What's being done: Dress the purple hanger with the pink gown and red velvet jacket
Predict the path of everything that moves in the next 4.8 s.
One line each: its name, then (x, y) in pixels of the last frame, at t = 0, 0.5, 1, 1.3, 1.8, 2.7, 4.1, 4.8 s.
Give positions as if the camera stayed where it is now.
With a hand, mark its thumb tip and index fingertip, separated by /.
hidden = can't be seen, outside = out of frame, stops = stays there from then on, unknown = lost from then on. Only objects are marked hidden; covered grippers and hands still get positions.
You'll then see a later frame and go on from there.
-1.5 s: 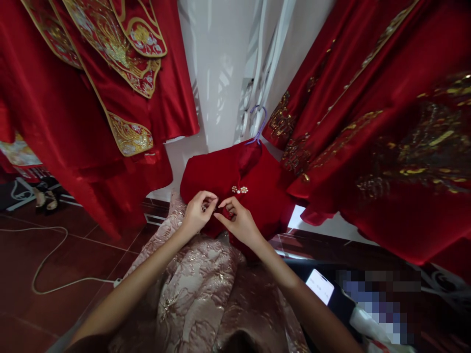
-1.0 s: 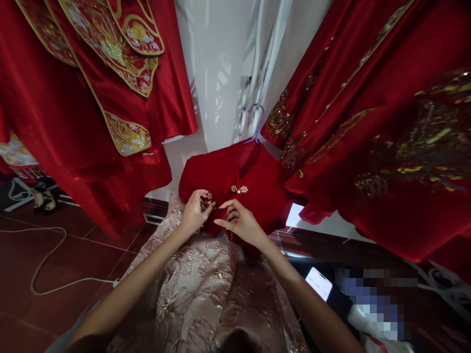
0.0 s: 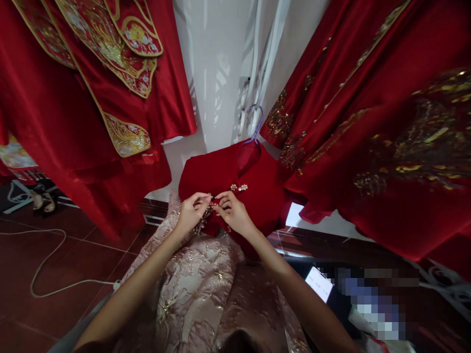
left hand: (211, 201)/(211, 199) (210, 205)/(211, 202) (211, 207)/(213, 200) (210, 207)/(215, 203) (211, 206)/(210, 204) (209, 226)/(197, 209) (206, 231)/(207, 227) (210, 232)/(208, 228)
right hand: (215, 208)/(217, 200) (216, 205)/(218, 199) (216, 206)/(218, 200) (216, 204)/(217, 198) (216, 207)/(218, 200) (227, 236)/(228, 232) (219, 240)/(217, 236) (215, 228)/(215, 226)

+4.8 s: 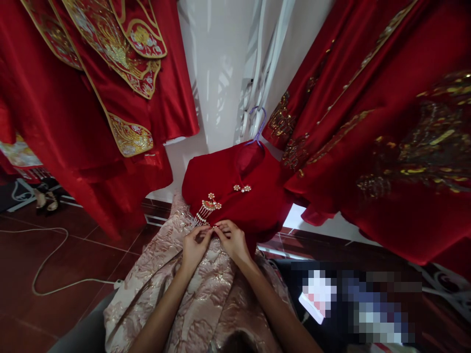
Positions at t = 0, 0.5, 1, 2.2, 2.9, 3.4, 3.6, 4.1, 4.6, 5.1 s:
left hand: (211, 232)/(210, 228) (213, 235)/(213, 228) (212, 234)/(213, 231) (214, 235)/(211, 231) (212, 218)/(215, 219) (217, 198)/(217, 197) (217, 198)/(216, 199) (223, 197)/(222, 204) (230, 191)/(235, 179) (235, 194)/(242, 187)
right hand: (217, 229)/(217, 227) (216, 230)/(217, 227) (219, 231)/(217, 228) (220, 231)/(221, 228) (222, 237)/(225, 232) stops

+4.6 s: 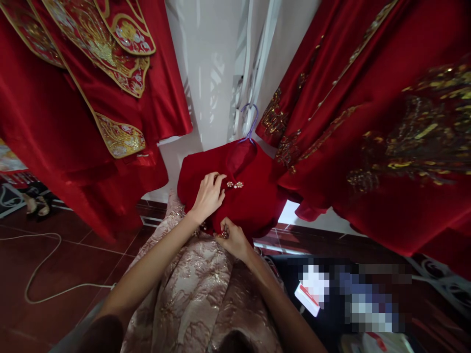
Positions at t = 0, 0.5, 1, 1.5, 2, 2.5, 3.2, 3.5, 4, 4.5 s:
red velvet jacket: (232, 190) (232, 192) (232, 194) (233, 193) (233, 198) (232, 175) (230, 167) (229, 174) (179, 220) (180, 214)
pink brocade gown: (206, 287) (206, 287) (206, 287) (206, 287) (206, 287) (206, 287) (206, 287) (207, 275) stops
purple hanger: (247, 138) (247, 138) (247, 138) (247, 138) (247, 138) (247, 138) (247, 138) (244, 153) stops
left hand: (224, 190)/(228, 177) (229, 192)/(235, 185) (230, 189)/(235, 186) (240, 191)/(240, 190) (230, 184)/(233, 179) (206, 174)/(205, 150) (177, 167)/(183, 159) (174, 168)/(178, 167) (172, 211)/(175, 198) (202, 161)/(204, 161)
right hand: (218, 236)/(223, 231) (218, 236)/(223, 231) (217, 236)/(223, 231) (216, 236)/(222, 232) (233, 181)/(234, 179) (239, 178)/(264, 168) (258, 174)/(271, 165) (259, 174)/(268, 177) (280, 170)/(281, 177) (287, 171)/(286, 173)

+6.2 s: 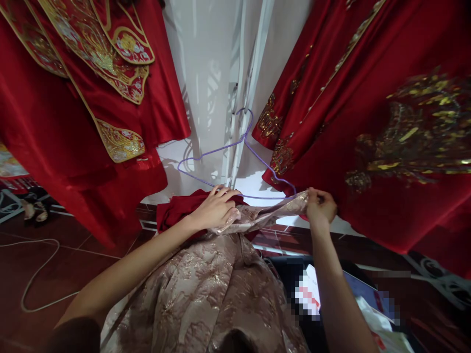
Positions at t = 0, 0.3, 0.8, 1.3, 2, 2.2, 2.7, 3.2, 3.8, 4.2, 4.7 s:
red velvet jacket: (182, 213) (182, 213) (182, 213) (182, 213) (182, 213) (180, 218) (179, 200) (201, 197) (196, 191) (195, 190) (229, 179)
left hand: (235, 210)/(233, 213) (230, 208)/(228, 212) (251, 210)/(250, 216) (179, 180)/(182, 180) (194, 159)/(199, 164) (186, 189)/(180, 190) (189, 152)/(189, 154) (215, 163)/(209, 167) (210, 162)/(204, 166) (209, 161)/(203, 166) (206, 160)/(202, 165)

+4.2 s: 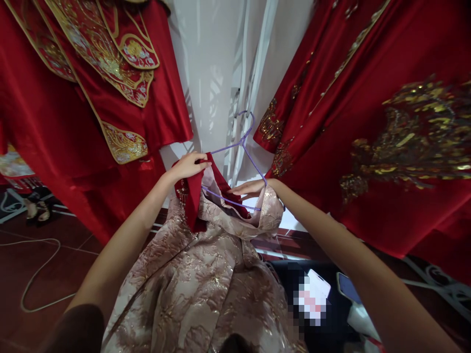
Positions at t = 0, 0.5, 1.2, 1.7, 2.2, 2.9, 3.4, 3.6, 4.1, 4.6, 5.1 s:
red velvet jacket: (197, 191) (229, 181) (238, 182) (234, 183) (233, 194) stops
pink brocade gown: (213, 275) (207, 295) stops
purple hanger: (237, 159) (237, 158) (241, 159) (242, 149) stops
left hand: (210, 164)/(204, 168) (207, 163)/(203, 167) (207, 171)/(206, 171) (212, 174)/(210, 174) (210, 171)/(208, 177) (223, 193)/(221, 193) (227, 195)/(225, 199) (227, 196)/(224, 199) (226, 199)/(226, 201) (226, 205)/(227, 208) (226, 209)/(235, 206)
right hand: (232, 195)/(230, 197) (254, 166)/(260, 162) (291, 193)/(287, 185) (244, 175)/(243, 179) (239, 189)/(241, 186) (228, 197)/(231, 192) (232, 195)/(233, 192) (232, 195)/(233, 191) (231, 199)/(232, 193) (228, 203)/(231, 196) (230, 213)/(236, 191)

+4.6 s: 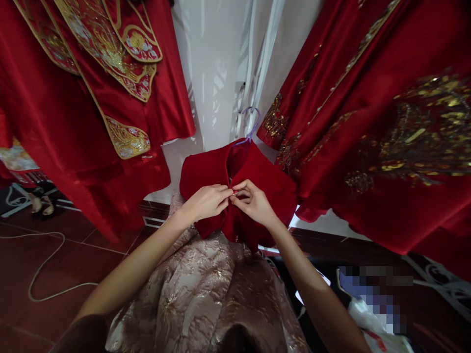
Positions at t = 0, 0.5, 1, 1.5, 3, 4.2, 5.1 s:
left hand: (229, 201)/(230, 204) (230, 205)/(239, 202) (230, 198)/(232, 193) (234, 213)/(234, 211) (209, 196)/(205, 194) (210, 201)/(212, 196) (211, 203)/(213, 200)
right hand: (232, 199)/(235, 192) (234, 209)/(240, 187) (251, 199)/(253, 186) (241, 204)/(242, 193) (225, 218)/(231, 212) (216, 203)/(220, 198) (216, 199)/(219, 196)

